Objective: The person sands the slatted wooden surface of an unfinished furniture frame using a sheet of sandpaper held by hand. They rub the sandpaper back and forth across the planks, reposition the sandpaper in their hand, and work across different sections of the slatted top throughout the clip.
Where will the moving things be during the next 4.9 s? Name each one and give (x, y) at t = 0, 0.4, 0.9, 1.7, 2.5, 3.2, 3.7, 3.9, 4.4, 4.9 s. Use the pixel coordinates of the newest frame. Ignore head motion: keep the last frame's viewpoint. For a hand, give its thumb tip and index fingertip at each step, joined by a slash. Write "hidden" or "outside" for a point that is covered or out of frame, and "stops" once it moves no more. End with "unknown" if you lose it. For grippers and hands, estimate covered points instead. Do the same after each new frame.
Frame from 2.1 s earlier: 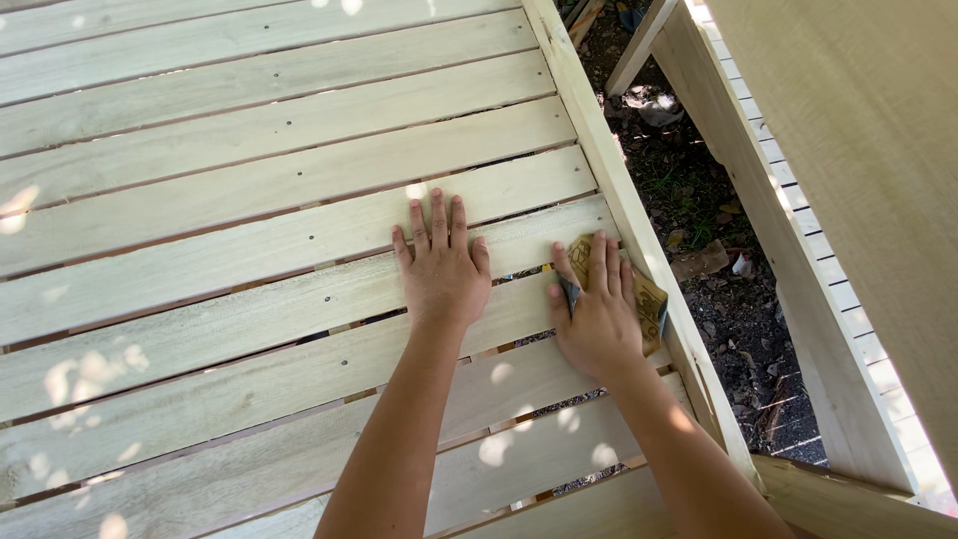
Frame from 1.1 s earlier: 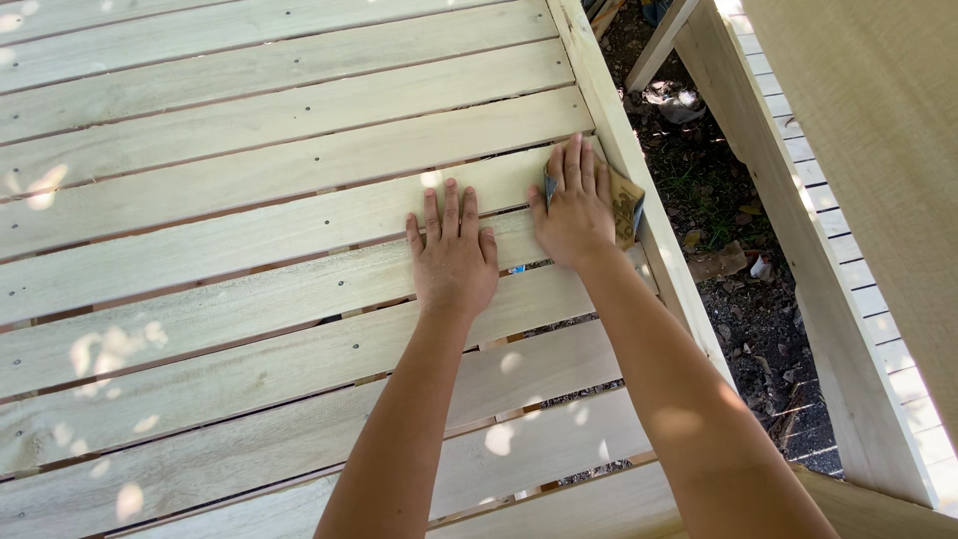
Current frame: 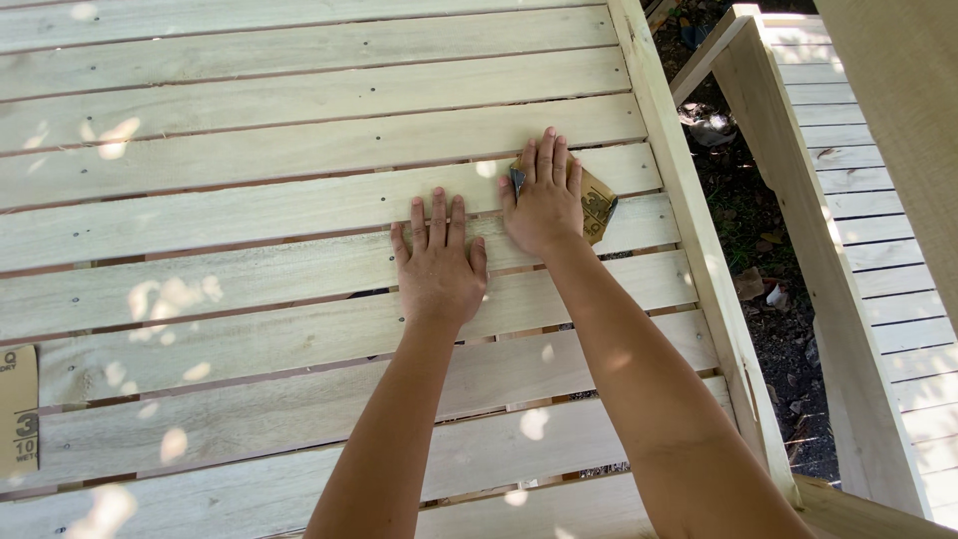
folded tan sandpaper sheet: (566, 199) (575, 270) (577, 265) (570, 201) (535, 223) (566, 243) (539, 243) (558, 275) (548, 198) (545, 162)
left hand: (478, 240)/(455, 199) (481, 242)/(460, 198) (481, 239)/(459, 195) (472, 236)/(453, 195) (479, 250)/(484, 217) (505, 279)/(518, 266) (514, 287)/(519, 270) (471, 260)/(449, 218) (472, 247)/(445, 206) (477, 241)/(449, 198)
right hand: (502, 180)/(533, 138) (520, 276)/(514, 236) (519, 276)/(534, 228) (502, 176)/(525, 133) (506, 270)/(487, 245) (572, 283)/(562, 255) (553, 308)/(543, 250) (526, 329)/(538, 259) (506, 232)/(516, 184) (490, 189)/(503, 144)

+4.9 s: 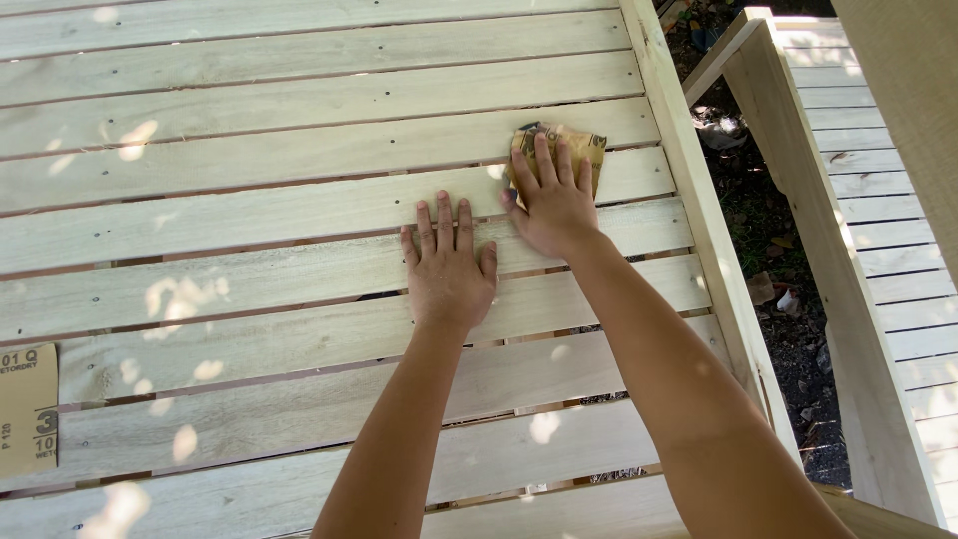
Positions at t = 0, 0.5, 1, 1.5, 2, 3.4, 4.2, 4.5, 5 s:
folded tan sandpaper sheet: (557, 166) (577, 281) (569, 220) (564, 158) (583, 269) (565, 219) (583, 257) (575, 240) (543, 206)
left hand: (489, 244)/(461, 201) (491, 245)/(463, 202) (487, 243)/(459, 200) (487, 245)/(459, 202) (498, 262)/(460, 220) (497, 252)/(460, 210) (491, 253)/(455, 211) (487, 250)/(452, 209) (473, 247)/(444, 210)
right hand: (501, 192)/(515, 148) (527, 324)/(534, 265) (528, 262)/(534, 212) (507, 182)/(518, 136) (533, 302)/(546, 244) (515, 256)/(530, 204) (531, 292)/(544, 238) (521, 277)/(533, 224) (487, 243)/(499, 193)

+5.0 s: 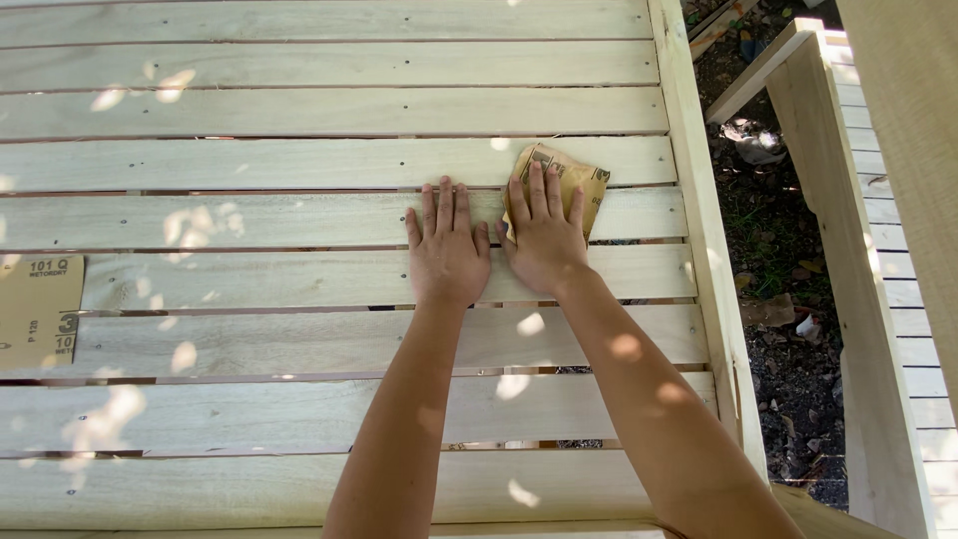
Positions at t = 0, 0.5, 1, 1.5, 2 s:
folded tan sandpaper sheet: (555, 195) (549, 181) (534, 210) (517, 269) (498, 277)
left hand: (482, 227)/(458, 189) (432, 234)/(411, 194) (432, 230)/(411, 191) (432, 232)/(412, 195) (431, 232)/(419, 191)
right hand: (496, 225)/(513, 178) (494, 199)/(519, 156) (475, 231)/(494, 183) (458, 304)/(454, 260) (448, 313)/(449, 263)

